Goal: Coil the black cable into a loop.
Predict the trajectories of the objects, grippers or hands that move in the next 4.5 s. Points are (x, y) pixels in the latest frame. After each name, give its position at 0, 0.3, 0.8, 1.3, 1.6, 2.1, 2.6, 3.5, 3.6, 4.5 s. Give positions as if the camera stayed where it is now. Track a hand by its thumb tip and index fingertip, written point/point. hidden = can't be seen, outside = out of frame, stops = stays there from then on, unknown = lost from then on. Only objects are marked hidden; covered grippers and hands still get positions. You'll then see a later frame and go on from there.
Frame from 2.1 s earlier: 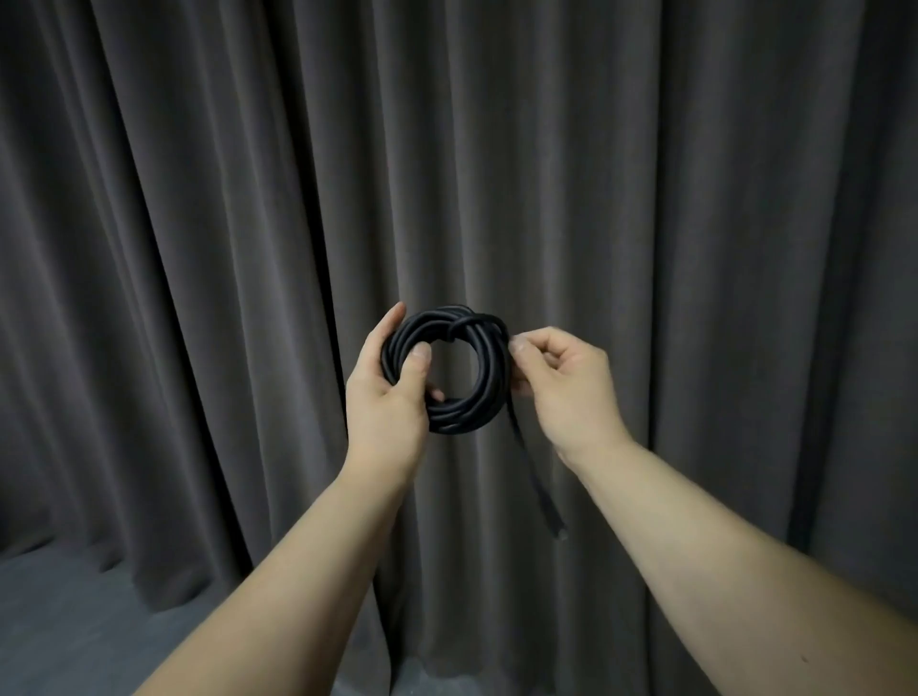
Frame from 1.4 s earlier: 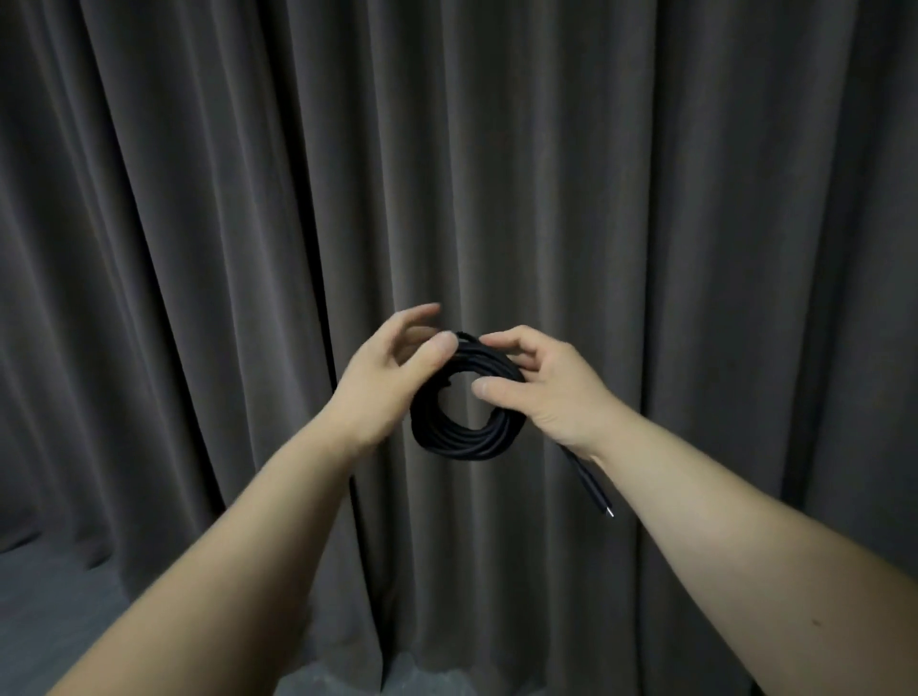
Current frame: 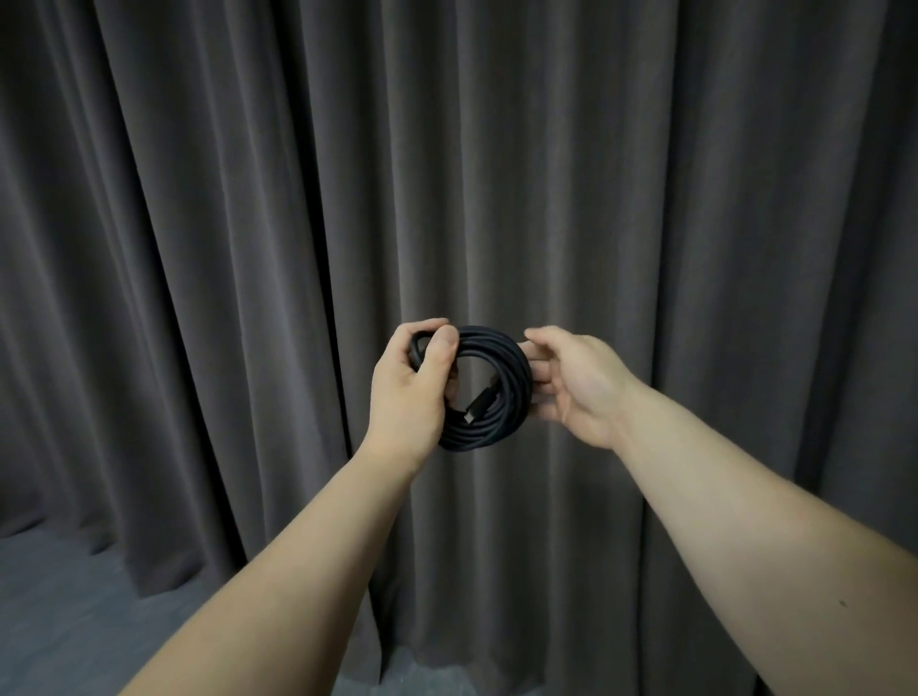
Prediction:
thick black coiled USB cable: (472, 387) (458, 394) (448, 396) (455, 393) (448, 396) (446, 402) (458, 399) (448, 401) (446, 399) (429, 399)
left hand: (449, 326)/(453, 328) (440, 342)/(437, 329) (429, 345)/(415, 339) (438, 344)/(424, 337) (432, 343)/(420, 344) (429, 351)/(412, 351) (445, 353)/(427, 345) (430, 358)/(418, 344) (429, 355)/(418, 343) (415, 351)/(401, 346)
right hand: (515, 336)/(501, 360) (471, 384)/(460, 362) (471, 424)/(454, 354) (485, 413)/(463, 360) (473, 417)/(460, 357) (477, 423)/(456, 388) (490, 415)/(471, 342) (459, 425)/(466, 323) (453, 423)/(469, 322) (456, 398)/(459, 393)

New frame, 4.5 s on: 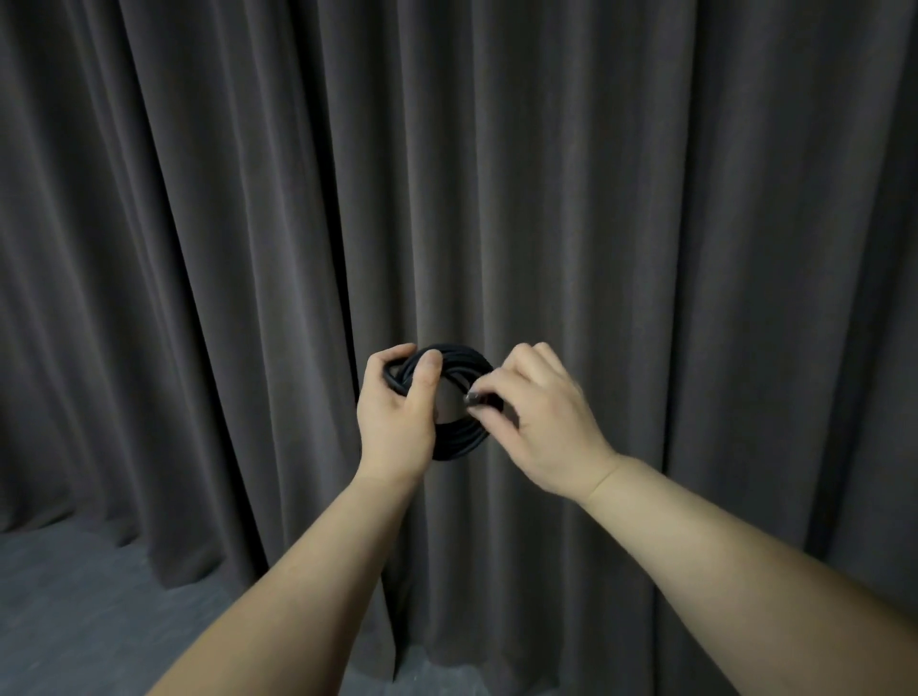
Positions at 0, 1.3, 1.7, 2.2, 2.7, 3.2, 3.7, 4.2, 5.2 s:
thick black coiled USB cable: (446, 399) (428, 406) (449, 399) (483, 373) (478, 369) (480, 358) (470, 344) (478, 355) (470, 368)
left hand: (433, 352)/(419, 346) (426, 359)/(409, 354) (439, 353)/(432, 346) (465, 364)/(461, 342) (487, 374)/(473, 353) (488, 390)/(473, 359) (469, 359)/(452, 323) (477, 345)/(457, 344) (445, 356)/(443, 338)
right hand: (473, 398)/(476, 394) (487, 370)/(484, 398) (494, 339)/(492, 347) (524, 336)/(500, 326) (511, 337)/(492, 329) (504, 353)/(478, 336) (492, 318)/(483, 296) (496, 319)/(490, 309) (475, 325)/(468, 311)

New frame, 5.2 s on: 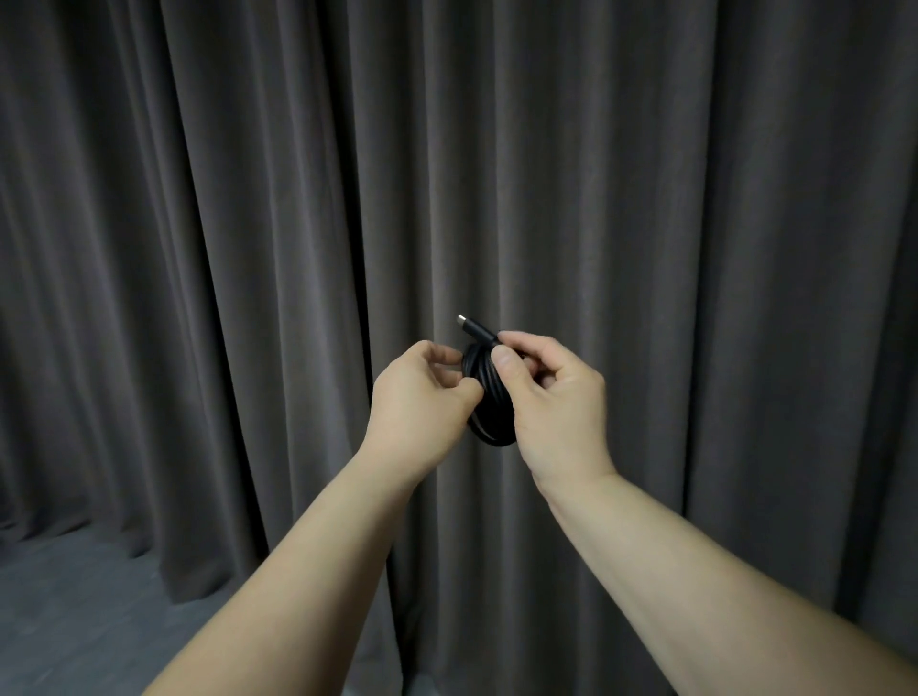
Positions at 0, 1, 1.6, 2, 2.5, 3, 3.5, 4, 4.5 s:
thick black coiled USB cable: (492, 392) (481, 389) (484, 393) (489, 392) (489, 387) (481, 409) (476, 428) (458, 440) (447, 435)
left hand: (467, 380)/(466, 362) (451, 375)/(471, 376) (456, 363)/(451, 379) (472, 373)/(457, 384) (477, 392)/(470, 368) (462, 395)/(460, 368) (448, 380)/(455, 376) (437, 386)/(437, 388) (432, 382)/(430, 383)
right hand: (498, 349)/(492, 336) (493, 368)/(498, 382) (486, 383)/(487, 392) (487, 384)/(495, 395) (492, 373)/(482, 364) (510, 367)/(487, 340) (479, 381)/(464, 370) (469, 388)/(451, 393) (455, 373)/(441, 369)

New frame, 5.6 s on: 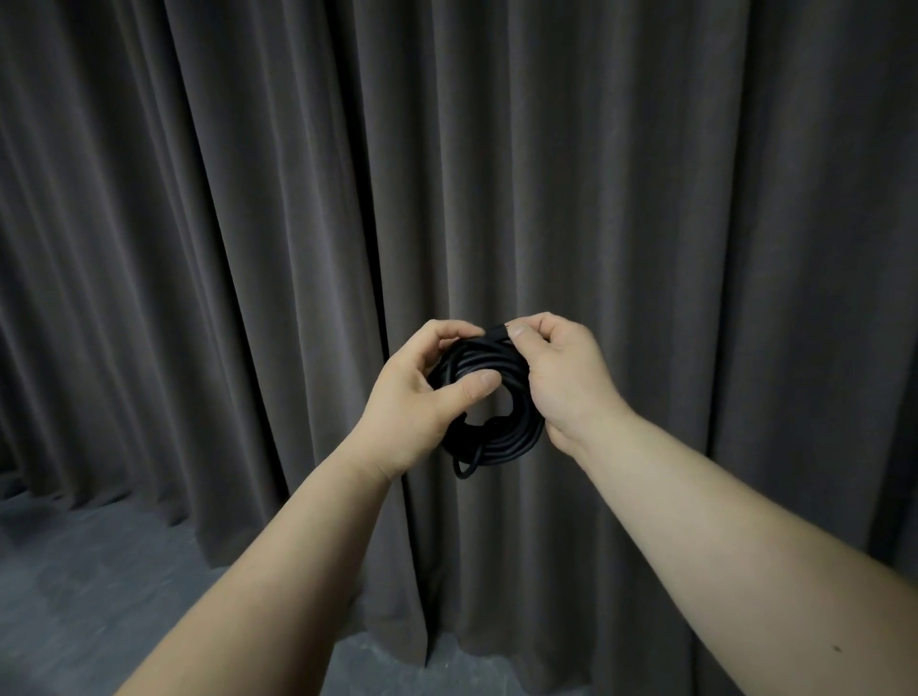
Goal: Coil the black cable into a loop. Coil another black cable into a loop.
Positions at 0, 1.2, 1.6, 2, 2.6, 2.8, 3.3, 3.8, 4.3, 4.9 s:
thick black coiled USB cable: (486, 400) (450, 416) (497, 482) (580, 574) outside outside outside outside outside outside
left hand: (499, 375)/(484, 338) (432, 420)/(433, 394) (472, 479)/(469, 467) (547, 575)/(532, 564) outside outside outside outside outside outside
right hand: (510, 326)/(496, 336) (473, 416)/(483, 391) (511, 488)/(522, 462) (580, 583)/(581, 558) outside outside outside outside outside outside

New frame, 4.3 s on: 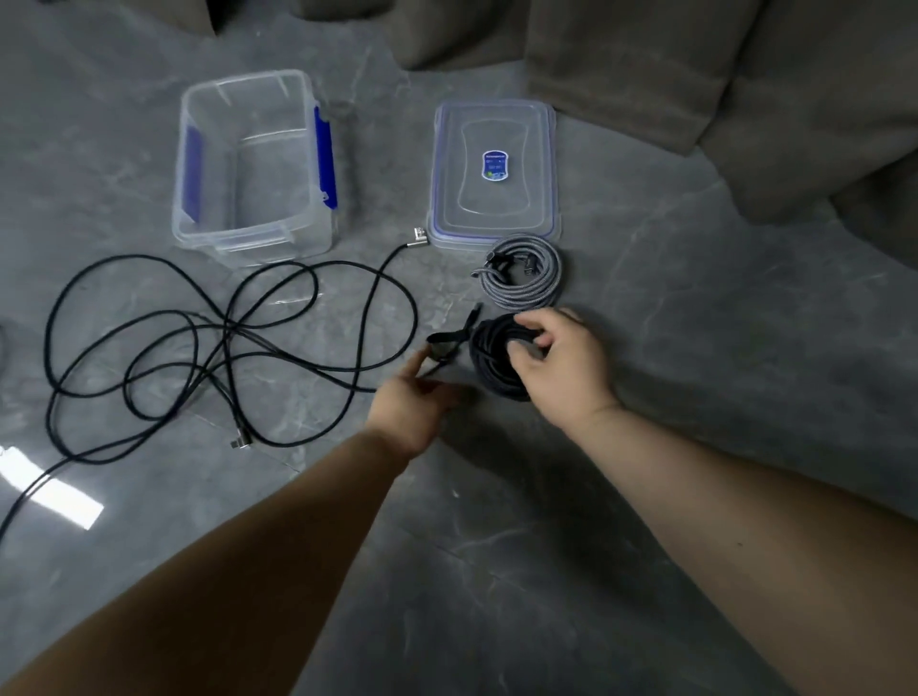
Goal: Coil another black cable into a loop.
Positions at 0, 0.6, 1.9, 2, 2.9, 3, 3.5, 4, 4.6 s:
thick black coiled USB cable: (509, 356) (494, 369) stops
thin black cable with metal plugs: (227, 342) (227, 342) (225, 346) (222, 345) (155, 311) (168, 297) (210, 275) (235, 268) (265, 275)
left hand: (451, 387)/(428, 342) (310, 403)/(293, 373) (299, 430)/(303, 400) (295, 425)/(304, 406) outside outside outside outside/(15, 133) outside/(10, 127)
right hand: (512, 341)/(514, 319) (347, 358)/(344, 359) (306, 367)/(315, 372) (299, 369)/(306, 375) outside outside outside outside outside

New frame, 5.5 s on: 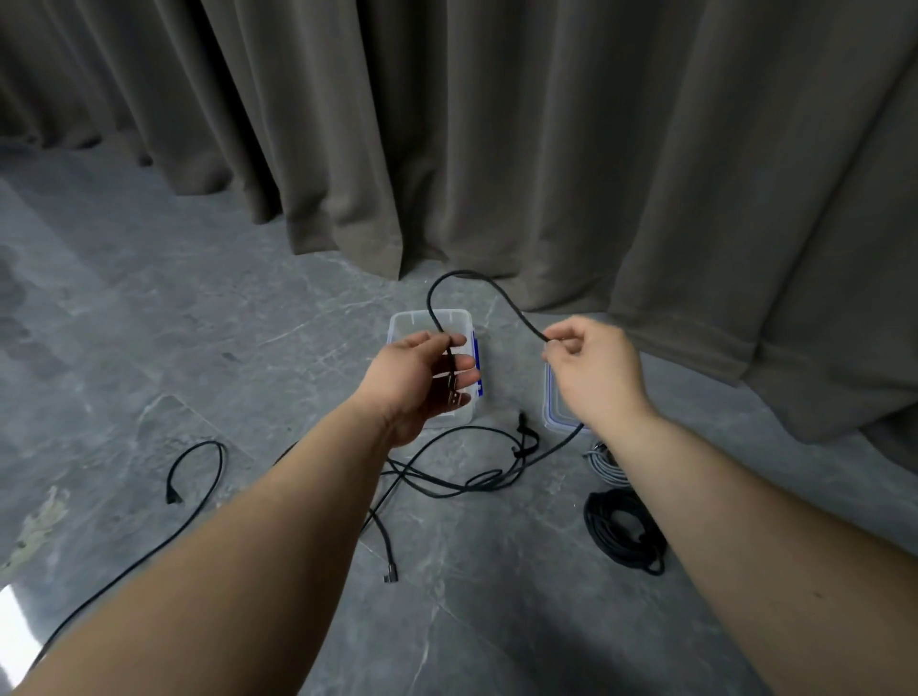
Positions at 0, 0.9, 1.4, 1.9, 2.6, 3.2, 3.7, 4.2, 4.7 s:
thin black cable with metal plugs: (480, 438) (483, 421) (482, 412) (479, 428) (480, 431) (484, 425) (465, 426) (461, 433) (475, 442)
left hand: (449, 339)/(467, 342) (375, 291)/(394, 273) (390, 305)/(403, 299) (400, 298)/(410, 296) (441, 308)/(458, 311) (484, 315)/(514, 336) (403, 232)/(413, 234) (388, 258)/(396, 259) (447, 298)/(458, 323)
right hand: (554, 341)/(541, 334) (512, 389)/(506, 387) (558, 241)/(541, 244) (527, 339)/(524, 350) (497, 339)/(482, 348) (508, 288)/(542, 295) (468, 392)/(470, 373) (473, 374)/(477, 385) (479, 306)/(489, 300)

